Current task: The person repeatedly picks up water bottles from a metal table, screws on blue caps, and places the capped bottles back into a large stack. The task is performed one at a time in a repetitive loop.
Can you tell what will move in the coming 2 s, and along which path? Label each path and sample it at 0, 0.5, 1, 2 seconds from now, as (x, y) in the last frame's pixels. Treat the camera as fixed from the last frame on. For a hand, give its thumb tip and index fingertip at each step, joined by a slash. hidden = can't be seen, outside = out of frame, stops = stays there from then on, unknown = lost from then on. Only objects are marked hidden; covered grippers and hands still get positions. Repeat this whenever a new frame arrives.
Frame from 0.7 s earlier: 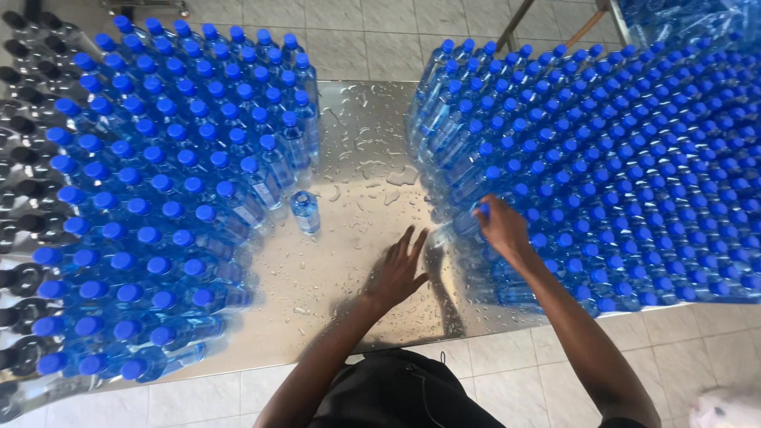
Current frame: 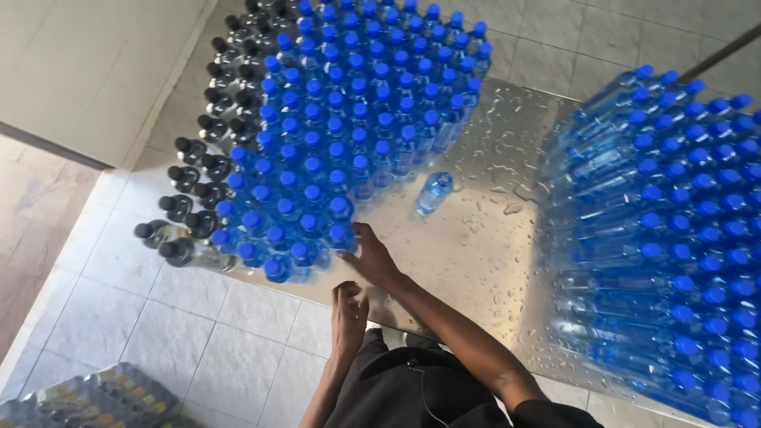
blue-capped clear water bottle: (345, 240) (408, 273) (429, 274) (426, 289)
left hand: (365, 297)/(360, 291) (435, 298)/(413, 257) (443, 290)/(431, 284) (432, 322)/(439, 273)
right hand: (339, 258)/(351, 225) (428, 274)/(422, 272) (492, 278)/(484, 276) (455, 287)/(457, 262)

